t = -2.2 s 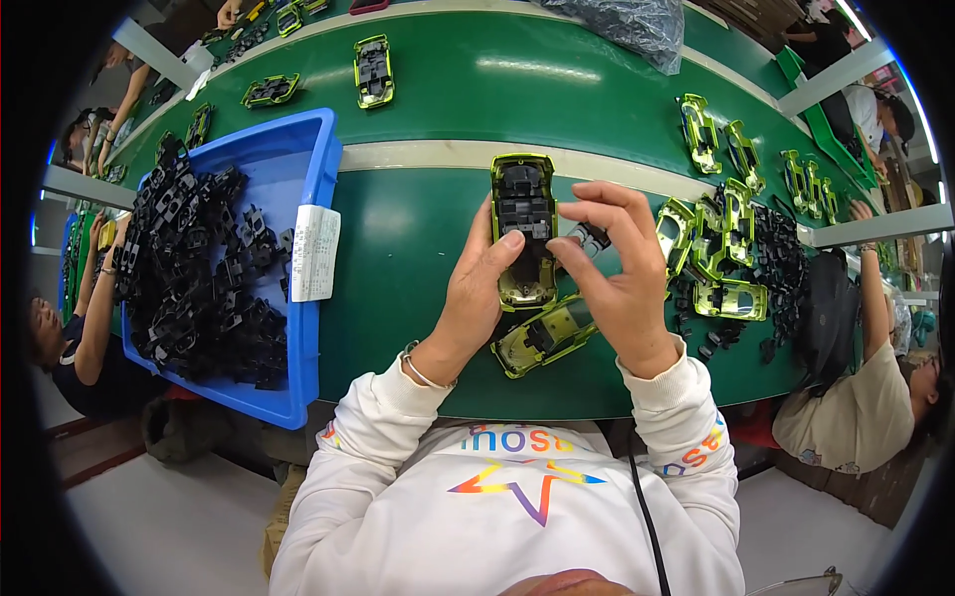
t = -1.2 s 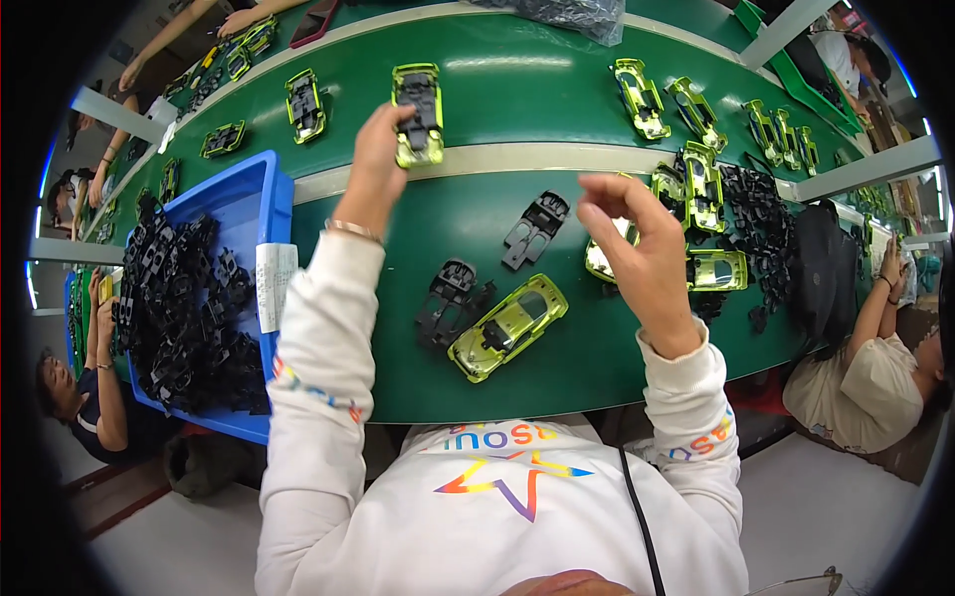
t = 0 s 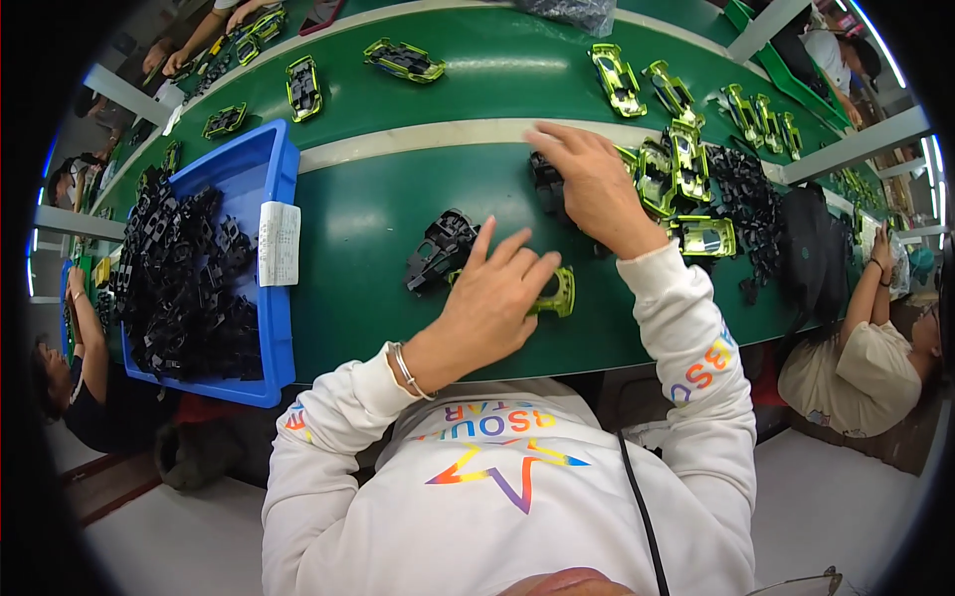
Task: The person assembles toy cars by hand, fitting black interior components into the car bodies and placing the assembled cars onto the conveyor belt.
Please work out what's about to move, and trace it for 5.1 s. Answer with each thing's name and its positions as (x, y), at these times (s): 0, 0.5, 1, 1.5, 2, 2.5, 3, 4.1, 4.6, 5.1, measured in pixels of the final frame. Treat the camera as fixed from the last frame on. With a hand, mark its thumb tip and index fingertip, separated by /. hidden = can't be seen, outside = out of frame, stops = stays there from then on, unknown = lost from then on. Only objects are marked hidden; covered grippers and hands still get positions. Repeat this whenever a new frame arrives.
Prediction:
green toy car body: (537, 291) (418, 187) (408, 177) (403, 181) (404, 181) (393, 183) (401, 187) (402, 170) (394, 175) (441, 188)
black plastic car interior: (549, 182) (527, 185) (505, 157) (431, 185) (405, 178) (394, 172) (398, 176) (398, 159) (393, 166) (437, 176)
left hand: (526, 314)/(554, 255) (417, 161)/(414, 156) (394, 159)/(410, 145) (398, 164)/(396, 146) (356, 175)/(399, 141) (349, 182)/(402, 143) (355, 178)/(411, 144) (403, 169)/(394, 124) (390, 168)/(393, 131) (432, 184)/(432, 134)
right hand: (554, 178)/(538, 143) (546, 193)/(543, 145) (516, 171)/(513, 150) (458, 224)/(453, 157) (438, 222)/(431, 165) (418, 217)/(420, 172) (424, 222)/(426, 175) (503, 161)/(492, 121) (659, 297)/(663, 274) (596, 272)/(598, 248)

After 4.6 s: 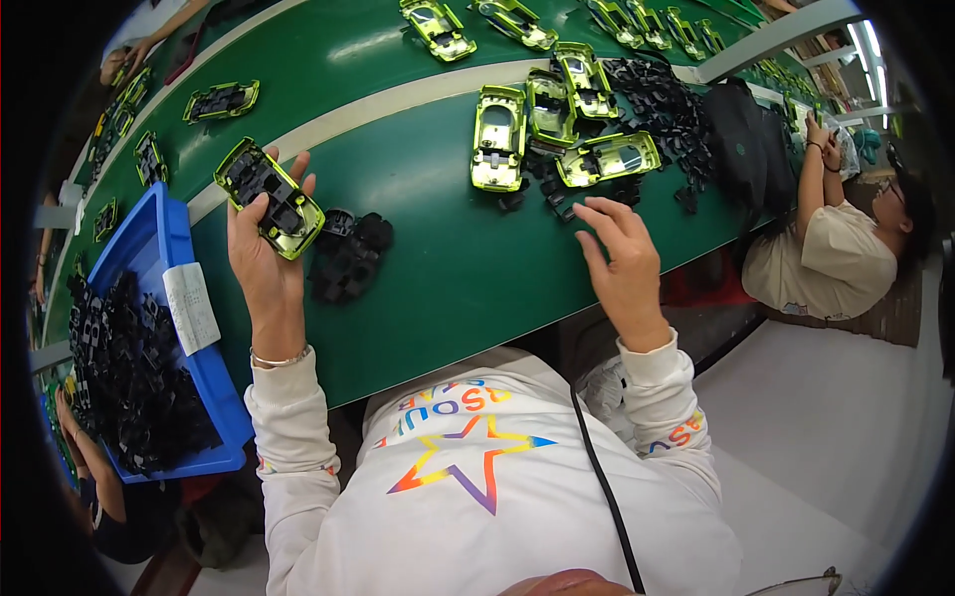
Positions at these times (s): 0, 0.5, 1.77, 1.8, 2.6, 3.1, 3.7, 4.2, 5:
green toy car body: (270, 198) (300, 200) (280, 205) (280, 205) (305, 203) (326, 206) (327, 212) (324, 210) (278, 128)
black plastic car interior: (266, 191) (295, 189) (276, 194) (276, 194) (300, 190) (322, 192) (323, 201) (321, 200) (277, 120)
left hand: (261, 194)/(257, 154) (298, 198)/(291, 143) (294, 223)/(261, 161) (294, 222)/(261, 160) (309, 213)/(306, 158) (324, 206)/(324, 159) (330, 228)/(326, 167) (327, 222)/(328, 168) (281, 129)/(286, 103)
right hand: (586, 234)/(583, 209) (503, 230)/(497, 204) (322, 207)/(328, 180) (320, 207)/(327, 179) (323, 186)/(337, 163) (346, 207)/(350, 171) (358, 209)/(347, 185) (363, 203)/(345, 184) (420, 165)/(403, 134)

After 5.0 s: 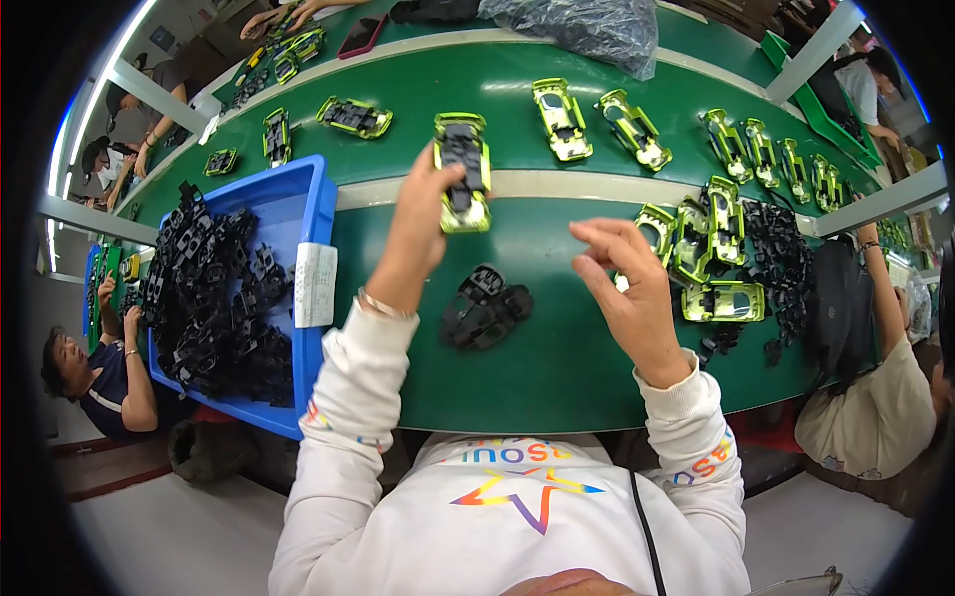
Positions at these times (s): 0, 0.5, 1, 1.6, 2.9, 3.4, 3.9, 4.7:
green toy car body: (461, 171) (424, 101) (396, 106) stops
green toy car body: (561, 119) (561, 119) (562, 130) (416, 283) (396, 255) (411, 247) (411, 254) (537, 294)
black plastic car interior: (461, 162) (425, 96) (395, 102) stops
black plastic car interior: (500, 313) (500, 313) (500, 313) (535, 292) (457, 245) (451, 243) (449, 244) (468, 240)
left hand: (458, 169)/(466, 144) (412, 89)/(394, 80) (538, 109)/(528, 106) (422, 212)/(445, 203) (404, 233)/(454, 205) (402, 236)/(448, 205) (410, 243)/(455, 215) (468, 238)/(478, 201)
right hand: (580, 265)/(575, 232) (596, 344)/(594, 330) (619, 371)/(616, 356) (549, 349)/(522, 343) (471, 284)/(479, 235) (469, 294)/(469, 243) (482, 295)/(459, 260) (712, 369)/(708, 354)

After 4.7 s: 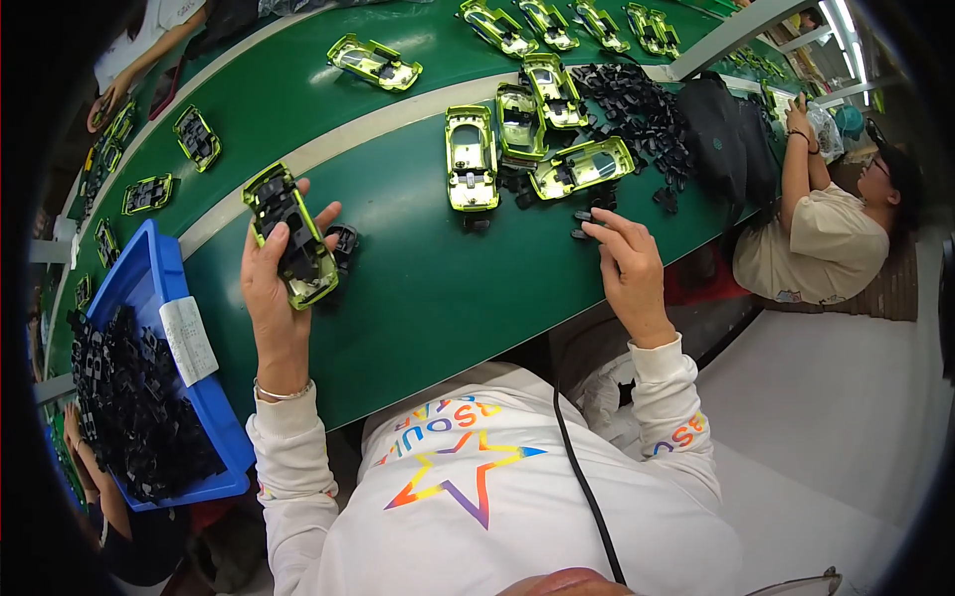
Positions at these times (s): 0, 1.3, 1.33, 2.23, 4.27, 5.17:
green toy car body: (291, 235) (318, 252) (319, 253) (322, 259) (206, 126) (206, 126)
green toy car body: (375, 63) (375, 63) (375, 63) (375, 63) (319, 84) (283, 120)
black plastic car interior: (288, 225) (305, 242) (305, 243) (312, 250) (204, 125) (204, 125)
black plastic car interior: (342, 247) hidden hidden hidden (370, 215) (351, 418)
small black plastic part: (583, 223) (307, 245) (308, 246) hidden hidden hidden
left hand: (279, 222)/(283, 185) (298, 261)/(294, 202) (300, 262)/(294, 202) (318, 274)/(307, 214) (320, 90)/(302, 84) (302, 137)/(270, 120)
right hand: (602, 241)/(589, 228) (334, 256)/(314, 244) (336, 252)/(315, 240) (332, 256)/(329, 215) (389, 263)/(382, 234) (379, 410)/(344, 415)

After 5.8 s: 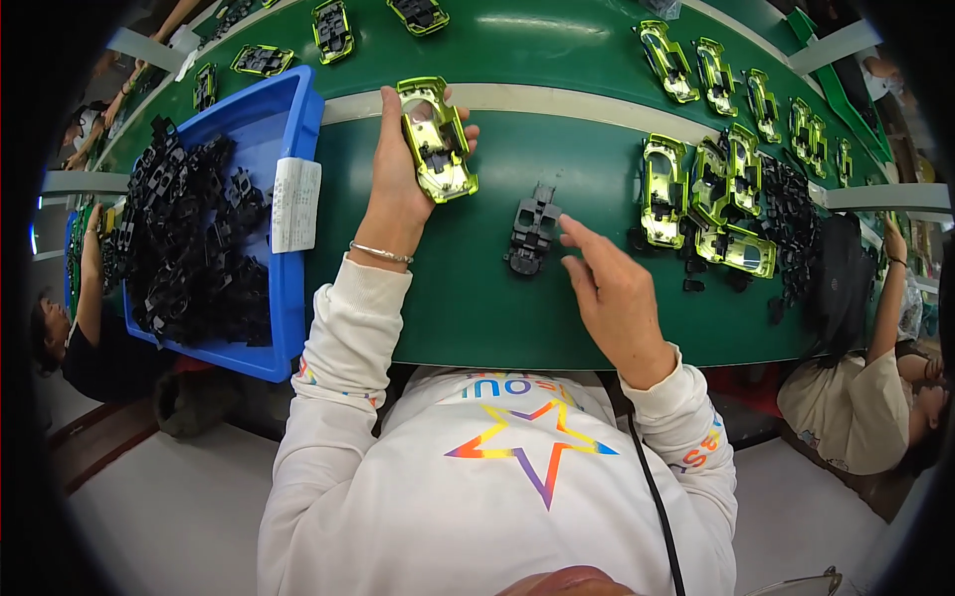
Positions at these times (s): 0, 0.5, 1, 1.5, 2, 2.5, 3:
green toy car body: (436, 140) (437, 178) (462, 173) (452, 167) (450, 158) stops
black plastic car interior: (533, 231) (541, 242) (534, 157) (478, 171) (466, 173) (459, 167) (457, 166)
left hand: (379, 91)/(448, 93) (391, 124)/(458, 128) (404, 136)/(470, 125) (400, 148)/(471, 128) (393, 149)/(468, 123) (386, 153)/(461, 121) (388, 156)/(462, 122)
right hand: (574, 265)/(567, 225) (582, 249)/(551, 217) (547, 200)/(546, 153) (492, 209)/(504, 153) (470, 222)/(488, 157) (464, 211)/(486, 154) (472, 217)/(479, 156)

